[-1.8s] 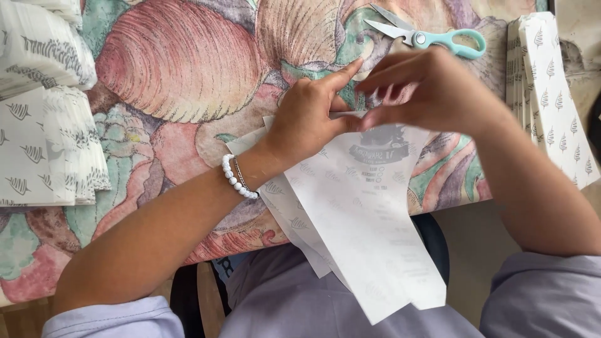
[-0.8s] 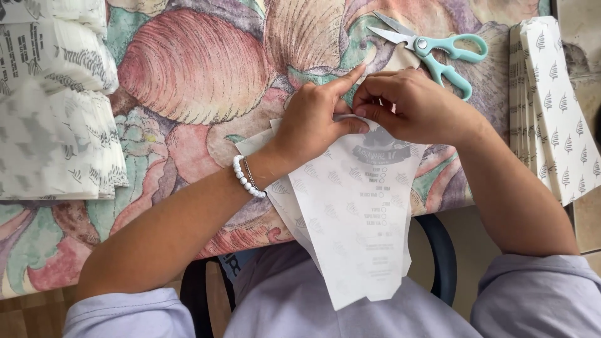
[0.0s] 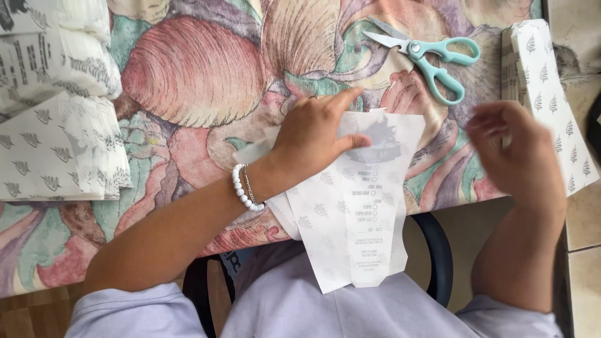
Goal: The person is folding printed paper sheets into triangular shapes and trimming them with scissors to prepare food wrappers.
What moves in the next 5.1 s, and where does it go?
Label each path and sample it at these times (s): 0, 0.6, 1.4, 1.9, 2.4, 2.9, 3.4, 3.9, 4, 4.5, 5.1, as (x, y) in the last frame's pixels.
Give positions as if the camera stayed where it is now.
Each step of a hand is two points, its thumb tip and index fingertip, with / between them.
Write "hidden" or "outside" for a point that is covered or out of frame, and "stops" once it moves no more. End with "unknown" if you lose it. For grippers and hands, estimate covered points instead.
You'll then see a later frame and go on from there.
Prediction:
small bunch of printed white wrapper sheets: (352, 192) (345, 101) (331, 69) (330, 88) (331, 118) (333, 121) (328, 119) (332, 132) (325, 122) (320, 119) (295, 59)
left hand: (368, 148)/(360, 88) (292, 86)/(288, 80) (248, 81)/(241, 50) (255, 123)/(238, 92) (256, 151)/(243, 116) (252, 170)/(228, 137) (243, 168)/(226, 131) (246, 167)/(224, 145) (244, 162)/(233, 146) (246, 133)/(227, 101) (238, 61)/(224, 30)
right hand: (466, 130)/(477, 111) (394, 92)/(383, 37) (399, 80)/(412, 44) (402, 107)/(430, 55) (412, 133)/(432, 96) (409, 127)/(476, 68) (406, 131)/(451, 87) (395, 129)/(464, 73) (395, 124)/(433, 89) (394, 100)/(416, 99) (366, 22)/(384, 19)

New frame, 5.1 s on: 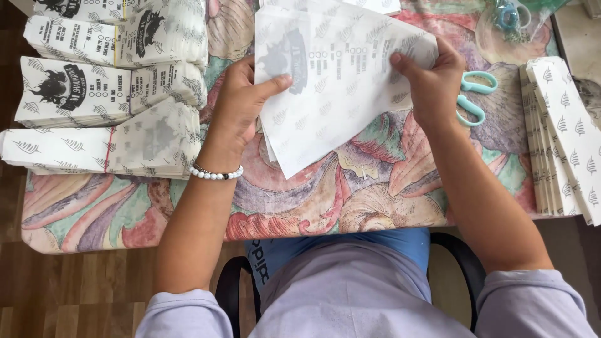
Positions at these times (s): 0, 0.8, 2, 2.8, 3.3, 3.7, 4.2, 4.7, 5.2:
small bunch of printed white wrapper sheets: (333, 80) (352, 78) (340, 63) (342, 60) (340, 62) (339, 62) (341, 63) (332, 60) (338, 122)
left hand: (292, 77)/(285, 58) (275, 77)/(275, 70) (285, 70)/(282, 59) (277, 71)/(263, 58) (279, 71)/(273, 66) (276, 69)/(272, 62) (276, 73)/(273, 65) (274, 73)/(276, 76) (283, 122)/(274, 141)
right hand: (390, 55)/(404, 53) (401, 77)/(426, 47) (406, 75)/(446, 31) (400, 79)/(432, 43) (399, 80)/(420, 52) (401, 80)/(412, 65) (404, 76)/(434, 43) (360, 19)/(362, 11) (363, 46)/(357, 54)

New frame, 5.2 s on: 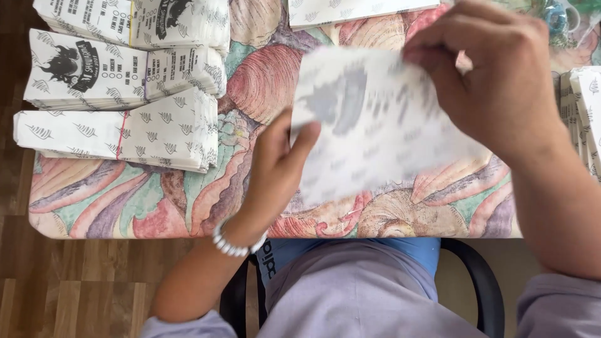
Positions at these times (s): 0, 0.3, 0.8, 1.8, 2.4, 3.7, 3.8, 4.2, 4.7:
small bunch of printed white wrapper sheets: (376, 127) (369, 161) (371, 156) (362, 166) (368, 167) (364, 163) (363, 163) (367, 164) (369, 164)
left hand: (316, 123)/(303, 142) (314, 106)/(314, 89) (313, 109)/(315, 110) (292, 110)/(287, 117) (314, 128)/(330, 112) (315, 130)/(346, 108) (317, 133)/(347, 110) (329, 132)/(347, 109) (324, 137)/(358, 111)
right hand: (413, 45)/(406, 54) (357, 107)/(356, 108) (353, 110)/(354, 109) (355, 120)/(341, 119) (383, 110)/(368, 114) (419, 120)/(371, 113) (429, 115)/(386, 114) (449, 115)/(409, 111) (436, 124)/(393, 114)

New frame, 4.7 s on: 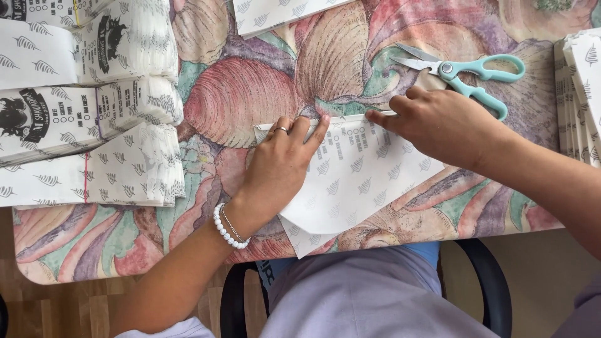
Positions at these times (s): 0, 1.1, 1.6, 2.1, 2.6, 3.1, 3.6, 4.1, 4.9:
small bunch of printed white wrapper sheets: (346, 171) (342, 170) (343, 170) (341, 173) (342, 171) (353, 175) (396, 82) (343, 85) (365, 166)
left hand: (295, 149)/(326, 117) (311, 148)/(335, 113) (284, 146)/(306, 120) (291, 152)/(315, 122) (290, 150)/(316, 125) (354, 136)/(350, 103) (314, 130)/(305, 127) (293, 168)/(286, 138) (285, 158)/(292, 147)
right hand: (414, 119)/(367, 113) (391, 120)/(380, 107) (416, 120)/(403, 118) (394, 123)/(387, 123) (354, 127)/(350, 126) (435, 109)/(419, 102) (427, 131)/(438, 91) (408, 118)/(414, 104) (346, 125)/(334, 105)

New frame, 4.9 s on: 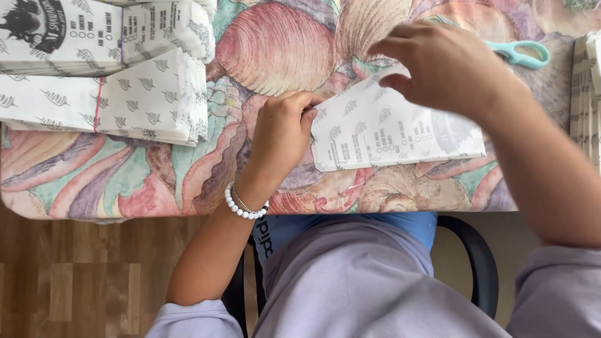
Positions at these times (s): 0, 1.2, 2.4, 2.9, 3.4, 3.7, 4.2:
small bunch of printed white wrapper sheets: (394, 127) (414, 132) (414, 134) (411, 133) (412, 133) (415, 130) (403, 136)
left hand: (313, 113)/(323, 101) (334, 168)/(335, 166) (327, 172)/(332, 168) (324, 171)/(334, 164) (325, 171)/(333, 166) (328, 170)/(333, 165) (315, 173)/(365, 158)
right hand: (382, 82)/(373, 62) (367, 167)/(360, 167) (412, 166)/(398, 159) (426, 162)/(411, 157) (401, 162)/(389, 145) (362, 151)/(344, 130) (466, 103)/(447, 100)

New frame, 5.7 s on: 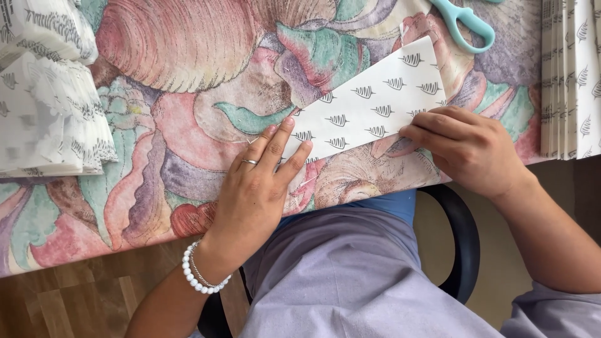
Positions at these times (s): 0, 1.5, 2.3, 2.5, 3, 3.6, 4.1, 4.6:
small bunch of printed white wrapper sheets: (366, 111) (360, 120) (501, 118) outside outside stops
left hand: (280, 173)/(310, 141) (312, 143)/(303, 142) (397, 81)/(360, 88) outside outside outside outside outside
right hand: (424, 128)/(404, 131) (344, 114)/(358, 111) (508, 93)/(508, 102) outside outside outside outside outside

